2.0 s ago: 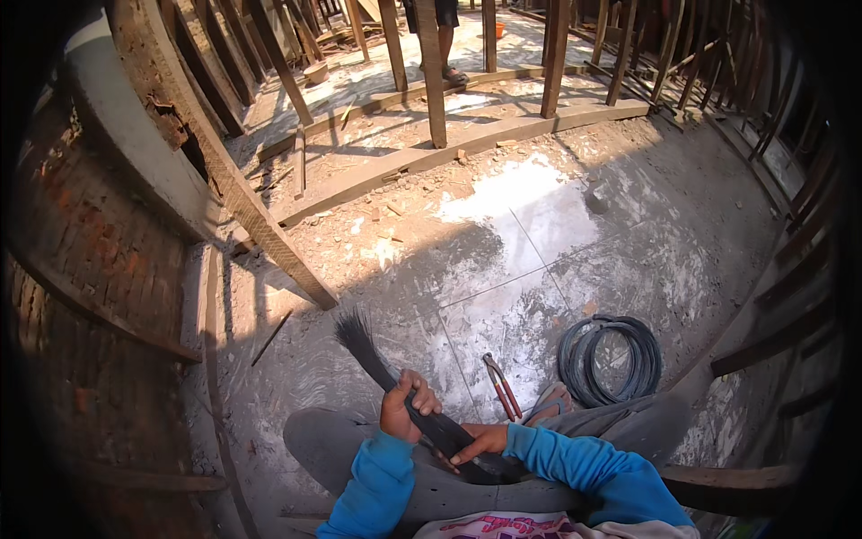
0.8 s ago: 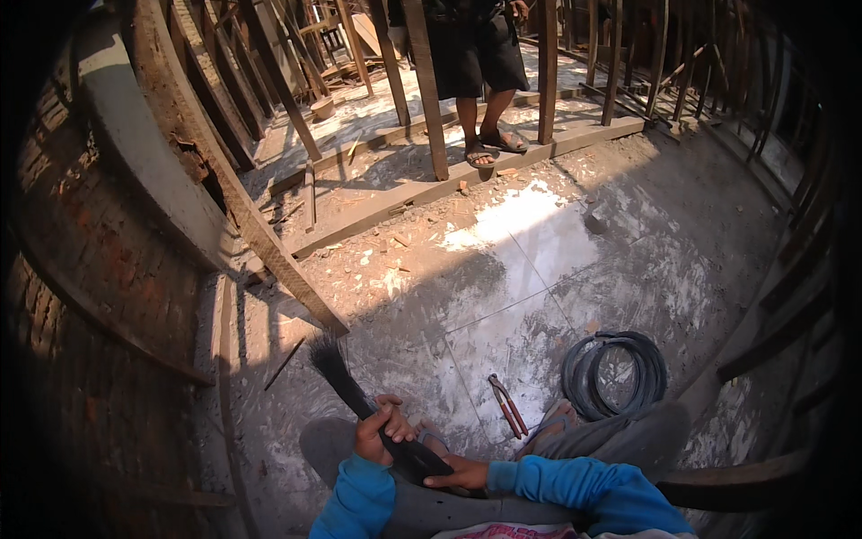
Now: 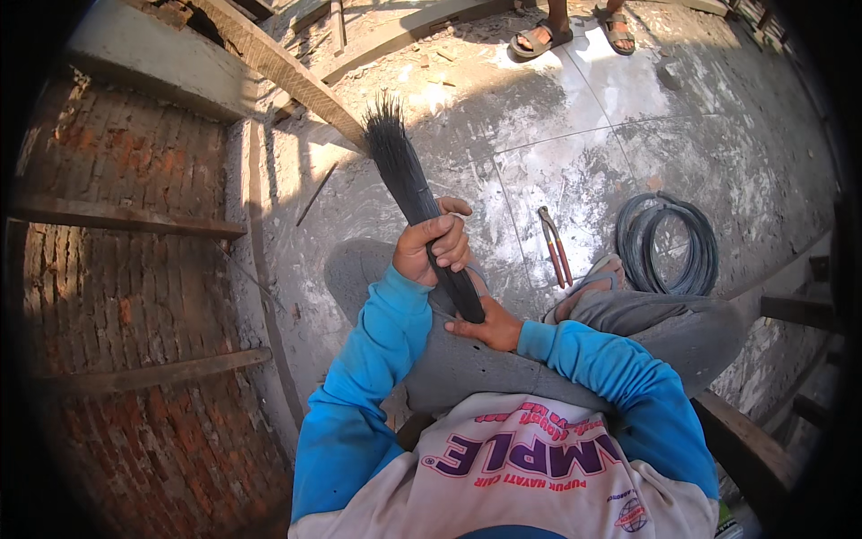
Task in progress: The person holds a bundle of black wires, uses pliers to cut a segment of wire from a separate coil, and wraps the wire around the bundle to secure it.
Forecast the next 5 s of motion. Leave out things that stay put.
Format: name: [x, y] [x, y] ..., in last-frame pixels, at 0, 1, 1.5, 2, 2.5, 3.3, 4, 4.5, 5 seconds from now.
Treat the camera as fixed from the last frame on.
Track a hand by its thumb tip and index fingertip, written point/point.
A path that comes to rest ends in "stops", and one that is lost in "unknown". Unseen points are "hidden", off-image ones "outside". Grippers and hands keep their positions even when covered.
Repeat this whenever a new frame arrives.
bundle of black wires: [431, 229] [445, 221] [479, 201] [477, 193] [455, 202] [453, 212] [469, 212] [466, 213] [453, 221]
left hand: [442, 214]/[466, 206] [446, 182]/[460, 173] [506, 177]/[514, 170] [495, 180]/[503, 181] [413, 165]/[451, 163] [414, 164]/[413, 162] [402, 137]/[430, 143] [380, 133]/[405, 128] [352, 148]/[395, 140]
right hand: [448, 329]/[467, 331] [467, 304]/[464, 278] [472, 285]/[479, 284] [491, 254]/[498, 245] [498, 269]/[490, 245] [496, 270]/[491, 241] [511, 269]/[509, 237] [502, 275]/[491, 240] [483, 286]/[476, 255]

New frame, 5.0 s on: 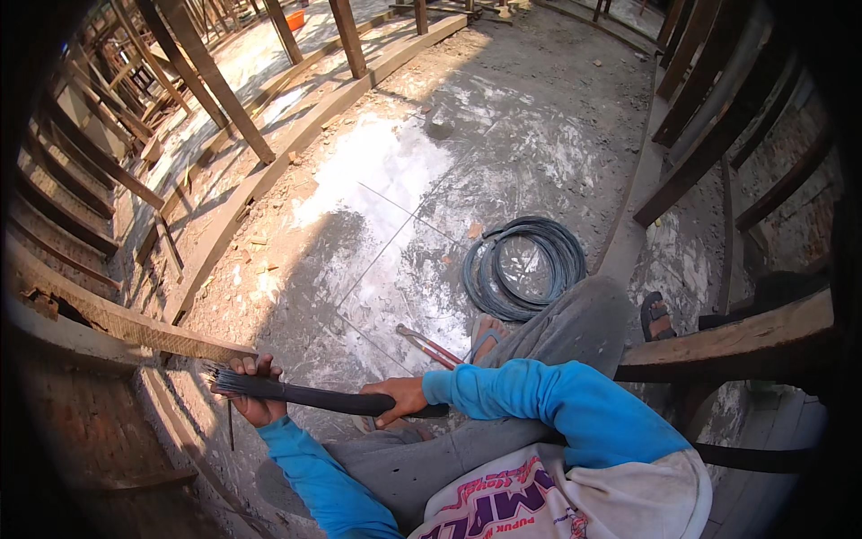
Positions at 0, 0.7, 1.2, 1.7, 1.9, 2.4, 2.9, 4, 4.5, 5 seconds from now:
bundle of black wires: [321, 399] [322, 398] [324, 385] [349, 341] [343, 343] [329, 374] [312, 377] [378, 345] [324, 359] [275, 379]
left hand: [216, 387]/[240, 366] [254, 367]/[248, 350] [234, 389]/[240, 334] [374, 345]/[369, 333] [368, 347]/[368, 325] [338, 373]/[348, 383] [316, 358]/[327, 379] [402, 342]/[408, 361] [304, 341]/[336, 353] [262, 366]/[292, 374]
right hand: [380, 428]/[362, 407] [381, 432]/[362, 412] [385, 420]/[371, 403] [389, 396]/[384, 387] [389, 398]/[384, 387] [382, 422]/[387, 415] [385, 403]/[375, 394] [353, 308]/[360, 294] [443, 241]/[446, 241] [466, 314]/[464, 306]

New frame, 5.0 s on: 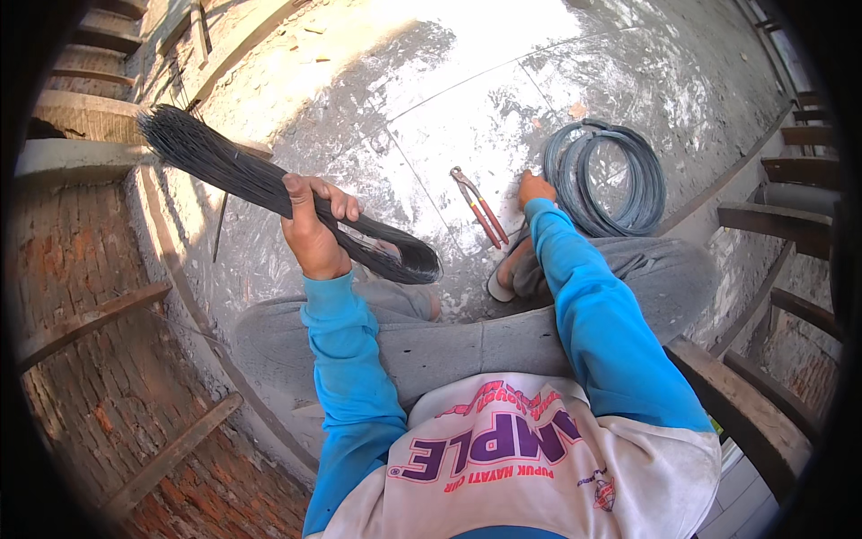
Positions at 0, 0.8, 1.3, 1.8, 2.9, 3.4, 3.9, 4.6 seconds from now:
bundle of black wires: [296, 199] [300, 213] [308, 202] [341, 205] [350, 223] [328, 201] [308, 264] [356, 225]
short piece of tie wire: hidden hidden [535, 133] [430, 201] [411, 222] [428, 217] hidden hidden
left hand: [283, 178]/[322, 196] [263, 194]/[306, 201] [272, 185]/[319, 192] [317, 184]/[361, 197] [308, 191]/[358, 211] [314, 173]/[350, 197] [281, 239]/[316, 256] [340, 197]/[361, 218]
right hand: [529, 188]/[529, 178] [540, 189]/[541, 189] [518, 155]/[526, 153] [431, 208]/[431, 203] [412, 231]/[408, 232] [427, 219]/[432, 222] [455, 233]/[446, 230] [448, 226]/[450, 223]

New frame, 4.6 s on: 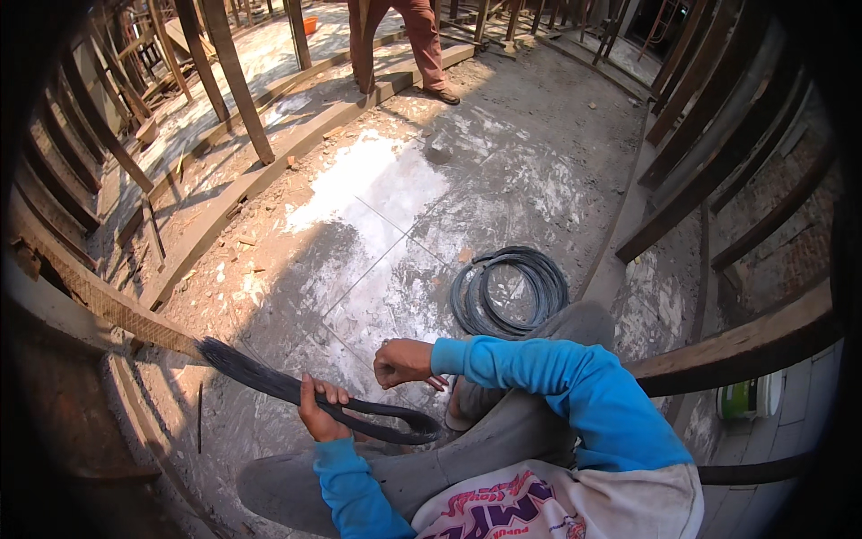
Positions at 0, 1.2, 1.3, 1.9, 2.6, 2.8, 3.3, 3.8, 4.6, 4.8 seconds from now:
bundle of black wires: [317, 396] [254, 434] [255, 432] [269, 442] [260, 428] [258, 432] [255, 436] [257, 438] [265, 442] [265, 444]
short piece of tie wire: hidden [307, 399] [305, 400] [289, 385] [314, 389] [317, 409] [310, 413] [309, 422] [332, 404] [331, 405]
left hand: [300, 378]/[319, 391] [233, 413]/[257, 426] [233, 412]/[257, 424] [214, 430]/[243, 442] [235, 409]/[258, 418] [232, 416]/[255, 422] [223, 419]/[245, 427] [227, 421]/[249, 427] [269, 415]/[286, 420] [268, 416]/[285, 419]
right hand: [388, 384]/[389, 381] [307, 393]/[308, 390] [308, 394]/[308, 391] [289, 363]/[295, 363] [323, 386]/[323, 379] [338, 415]/[329, 410] [351, 443]/[315, 414] [327, 431]/[322, 420] [336, 389]/[346, 397] [342, 407]/[331, 384]

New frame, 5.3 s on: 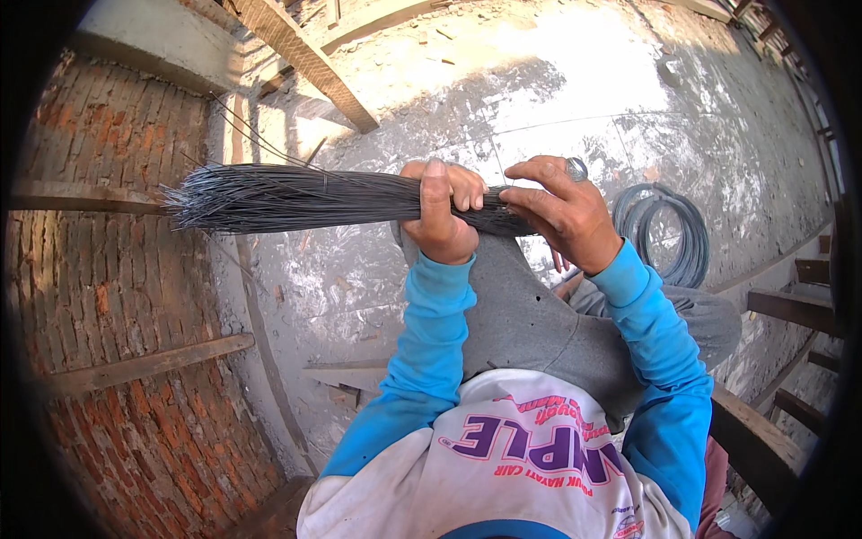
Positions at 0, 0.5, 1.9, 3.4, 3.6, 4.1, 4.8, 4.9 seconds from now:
bundle of black wires: [397, 197] [397, 200] [407, 209] [393, 102] [376, 111] [397, 116] [412, 142] [415, 144]
red-handled pliers: hidden hidden hidden [564, 220] [581, 207] [537, 215] [530, 220] [529, 219]
short piece of tie wire: [496, 202] [491, 197] [491, 198] hidden hidden [468, 162] stops
left hand: [432, 168]/[444, 191] [438, 162]/[453, 180] [432, 177]/[441, 195] [424, 80]/[432, 102] [411, 84]/[422, 103] [445, 98]/[447, 115] [473, 129]/[472, 145] [475, 130]/[473, 145]
right hand: [519, 210]/[512, 195] [516, 234]/[508, 215] [512, 239]/[503, 220] [560, 233]/[567, 231] [576, 204]/[573, 215] [555, 243]/[548, 235] [552, 252]/[541, 220] [554, 247]/[545, 221]

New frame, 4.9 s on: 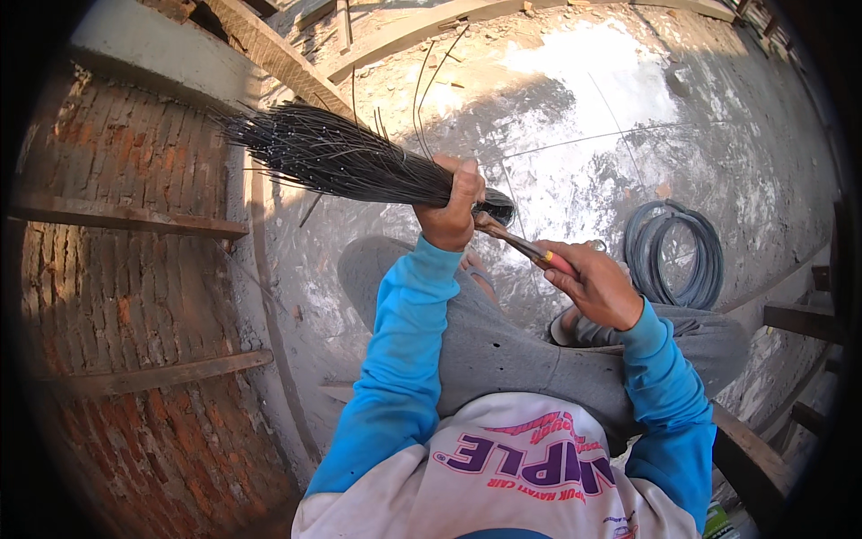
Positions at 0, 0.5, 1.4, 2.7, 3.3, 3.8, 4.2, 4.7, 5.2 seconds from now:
bundle of black wires: [411, 181] [400, 180] [380, 187] [364, 200] [364, 197] [378, 212] [368, 184] [367, 189] [355, 203]
red-handled pliers: [528, 248] [515, 258] [495, 269] [492, 280] [489, 270] [497, 261] [501, 250] [499, 277] [493, 277]
short piece of tie wire: [469, 197] [473, 198] [451, 192] [446, 198] [440, 200] [445, 207] [462, 189] [458, 189] [442, 199]
left hand: [468, 165]/[467, 180] [455, 158]/[456, 173] [419, 158]/[424, 176] [405, 167]/[411, 184] [411, 166]/[416, 184] [429, 177]/[431, 187] [383, 153]/[401, 175] [404, 157]/[410, 175] [403, 170]/[407, 187]
right hand: [552, 276]/[545, 250] [533, 298]/[538, 261] [506, 315]/[496, 294] [525, 306]/[509, 329] [502, 314]/[502, 284] [524, 299]/[518, 261] [510, 266]/[506, 245] [501, 312]/[500, 301] [515, 284]/[483, 304]

